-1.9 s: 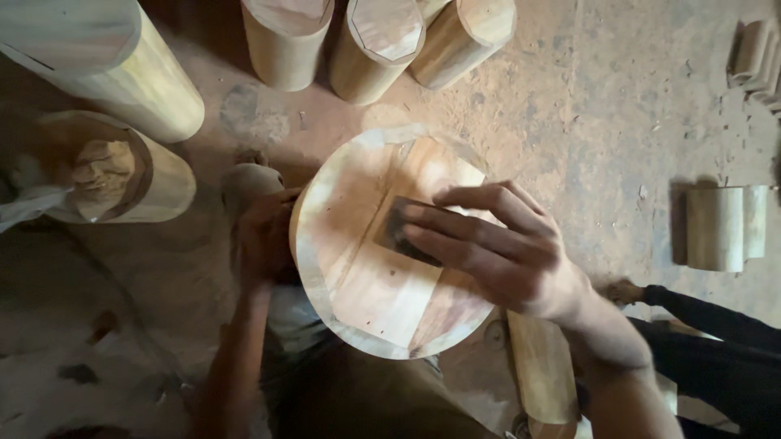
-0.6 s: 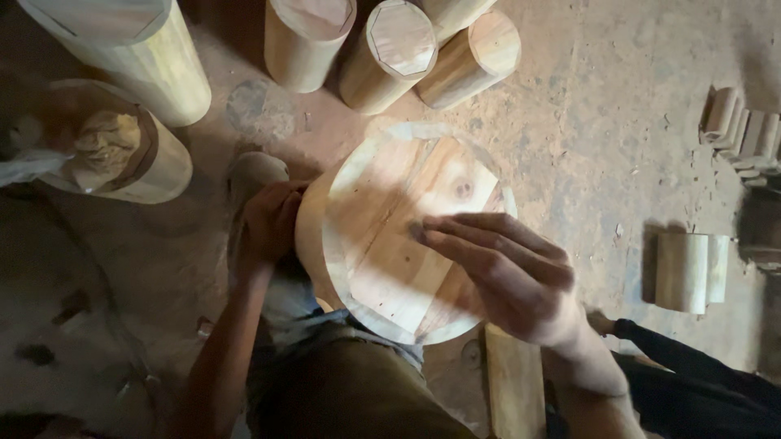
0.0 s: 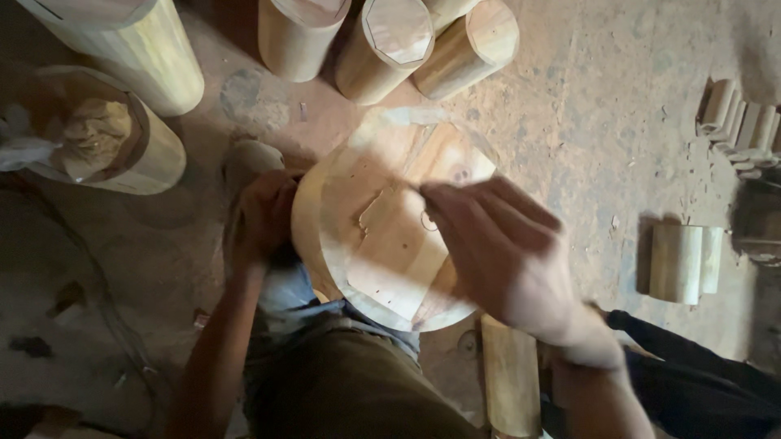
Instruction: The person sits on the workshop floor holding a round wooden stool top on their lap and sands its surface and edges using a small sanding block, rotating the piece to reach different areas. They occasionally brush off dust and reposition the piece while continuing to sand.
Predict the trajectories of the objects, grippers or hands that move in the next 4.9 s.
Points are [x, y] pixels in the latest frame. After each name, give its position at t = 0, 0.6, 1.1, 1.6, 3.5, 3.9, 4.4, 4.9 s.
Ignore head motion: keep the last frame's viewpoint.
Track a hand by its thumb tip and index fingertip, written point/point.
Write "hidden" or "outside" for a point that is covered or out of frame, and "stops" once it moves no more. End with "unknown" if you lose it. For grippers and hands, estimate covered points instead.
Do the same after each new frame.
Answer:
large wooden cylinder: [397, 219] [403, 212] [405, 211] [402, 207] [412, 200] stops
small flat metal scraper: [423, 191] [355, 327] [380, 274] [341, 303] [549, 300] [404, 375] [350, 335] [313, 316]
plastic bag of tan putty: [94, 137] [94, 137] [94, 137] [94, 137] hidden [194, 325] [246, 345] [250, 333]
right hand: [423, 215]/[423, 207] [400, 329]/[389, 320] [403, 309]/[387, 286] [368, 298]/[348, 294] [553, 316]/[548, 308] [422, 380]/[409, 366] [362, 341]/[357, 334] [322, 322]/[315, 315]

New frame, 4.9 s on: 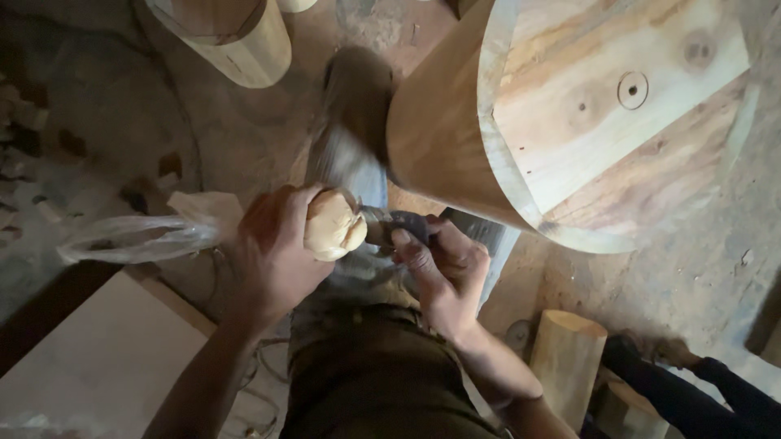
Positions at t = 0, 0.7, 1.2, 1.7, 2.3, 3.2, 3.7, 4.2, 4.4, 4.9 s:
large wooden cylinder: [574, 116] [574, 116] [574, 116] [574, 116] [573, 102] [544, 113] [542, 117] [549, 112] stops
small flat metal scraper: [395, 228] [379, 226] [513, 249] [679, 277] [619, 218] [551, 124] [573, 251] [514, 169] [527, 255] [517, 152]
plastic bag of tan putty: [323, 224] [285, 169] outside outside outside stops
left hand: [355, 221]/[324, 192] [302, 183]/[278, 154] outside outside [444, 220]/[407, 101] [396, 124]/[403, 82] [373, 101]/[378, 91] stops
right hand: [404, 238]/[397, 228] [395, 232]/[379, 220] [649, 291]/[658, 265] outside [687, 227]/[693, 212] [569, 160]/[576, 143] [587, 263]/[580, 237] [562, 144]/[539, 156] [565, 242]/[555, 253] [539, 171]/[528, 143]

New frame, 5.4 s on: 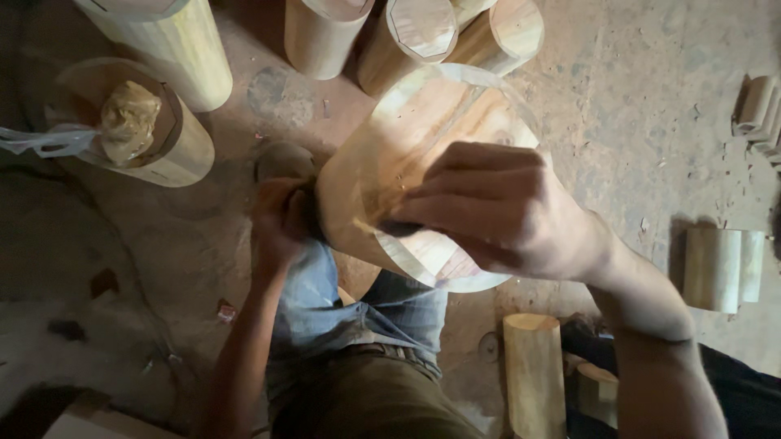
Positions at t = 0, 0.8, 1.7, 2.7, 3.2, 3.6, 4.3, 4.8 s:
large wooden cylinder: [433, 177] [433, 172] [429, 177] [409, 196] [411, 214] [410, 211] [417, 219] [401, 213]
small flat metal scraper: [393, 226] [454, 268] [464, 278] [542, 204] [503, 206] [518, 167] [494, 222] [495, 212]
left hand: [299, 192]/[304, 185] [301, 193]/[306, 185] [300, 192]/[306, 188] [290, 169]/[288, 180] [293, 166]/[287, 181] [295, 165]/[287, 183] [292, 165]/[287, 184] [292, 172]/[286, 190]
right hand: [414, 218]/[404, 215] [460, 287]/[453, 279] [482, 263]/[470, 265] [563, 225]/[568, 211] [507, 221]/[503, 212] [521, 175]/[514, 172] [490, 229]/[491, 217] [528, 209]/[506, 208]

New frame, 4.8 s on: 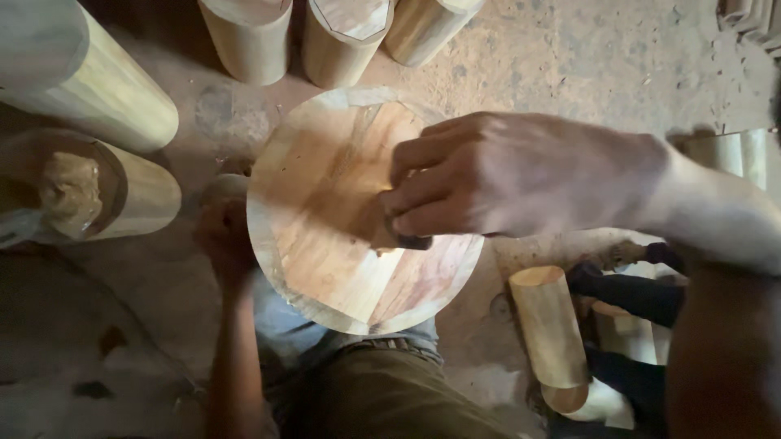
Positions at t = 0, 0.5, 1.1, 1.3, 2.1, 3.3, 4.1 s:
large wooden cylinder: [364, 211] [369, 207] [379, 200] [382, 196] [380, 199] [393, 205] [389, 197]
small flat metal scraper: [403, 232] [422, 197] [405, 303] [414, 196] [331, 159] [367, 93] [312, 276]
left hand: [239, 204]/[239, 223] [236, 203]/[237, 220] [236, 199]/[238, 214] stops
right hand: [434, 220]/[410, 227] [446, 200]/[445, 200] [427, 285]/[416, 281] [426, 201]/[422, 194] [349, 181]/[337, 174] [382, 97]/[374, 98] [318, 253]/[303, 260]

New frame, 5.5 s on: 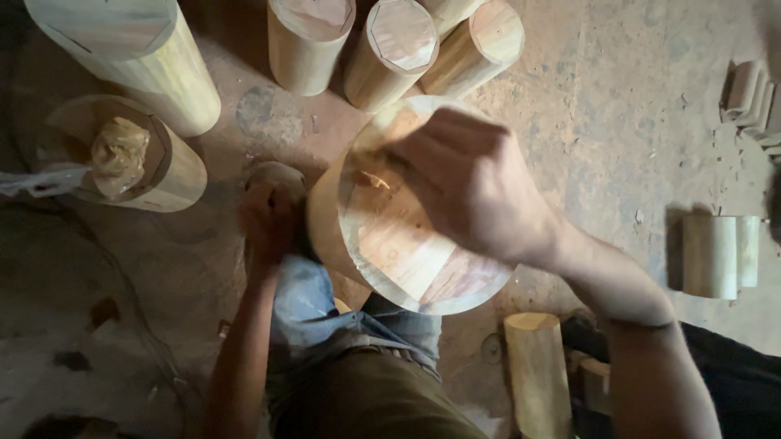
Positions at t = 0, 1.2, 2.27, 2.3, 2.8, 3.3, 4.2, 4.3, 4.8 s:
large wooden cylinder: [412, 207] [397, 203] [344, 175] [341, 168] [343, 142] [364, 206] [341, 244] [340, 224] [351, 144]
small flat metal scraper: [388, 157] [520, 334] [499, 197] [499, 193] [483, 139] [473, 148] [460, 162] [468, 162] [475, 161]
left hand: [280, 182]/[280, 196] [280, 184]/[277, 196] [311, 183]/[310, 192] [311, 176]/[309, 184] [329, 114]/[329, 122] [315, 176]/[319, 181] [286, 227]/[297, 231] [291, 206]/[303, 210] [278, 112]/[303, 112]
right hand: [389, 161]/[390, 165] [579, 317]/[565, 311] [499, 199]/[489, 185] [503, 197]/[494, 185] [498, 139]/[493, 132] [495, 122]/[476, 135] [461, 173]/[443, 157] [463, 171]/[444, 155] [478, 166]/[466, 146]

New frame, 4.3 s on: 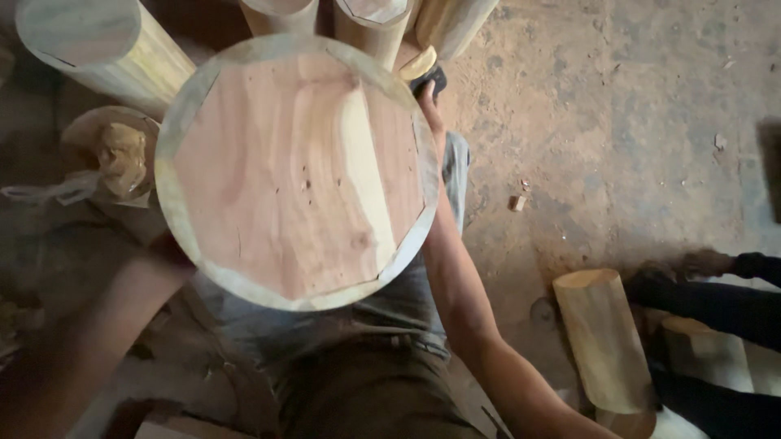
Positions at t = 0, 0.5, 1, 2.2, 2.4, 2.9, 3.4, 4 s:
large wooden cylinder: [297, 173] [274, 75] [307, 98] [285, 98] [278, 94] [281, 97] [278, 93] [271, 91]
small flat metal scraper: [425, 76] [434, 74] [443, 80] [430, 122] [430, 115] [418, 86] [368, 217] [398, 155]
left hand: [239, 160]/[264, 168] [173, 47]/[220, 53] outside [279, 82]/outside [276, 78]/outside [277, 82]/outside [277, 75]/outside [271, 68]/outside
right hand: [419, 87]/[397, 75] [439, 79]/[418, 58] [424, 99]/[395, 88] [439, 145]/[429, 127] [443, 147]/[430, 120] [439, 99]/[439, 93] [396, 241]/[378, 204] [420, 170]/[420, 168]

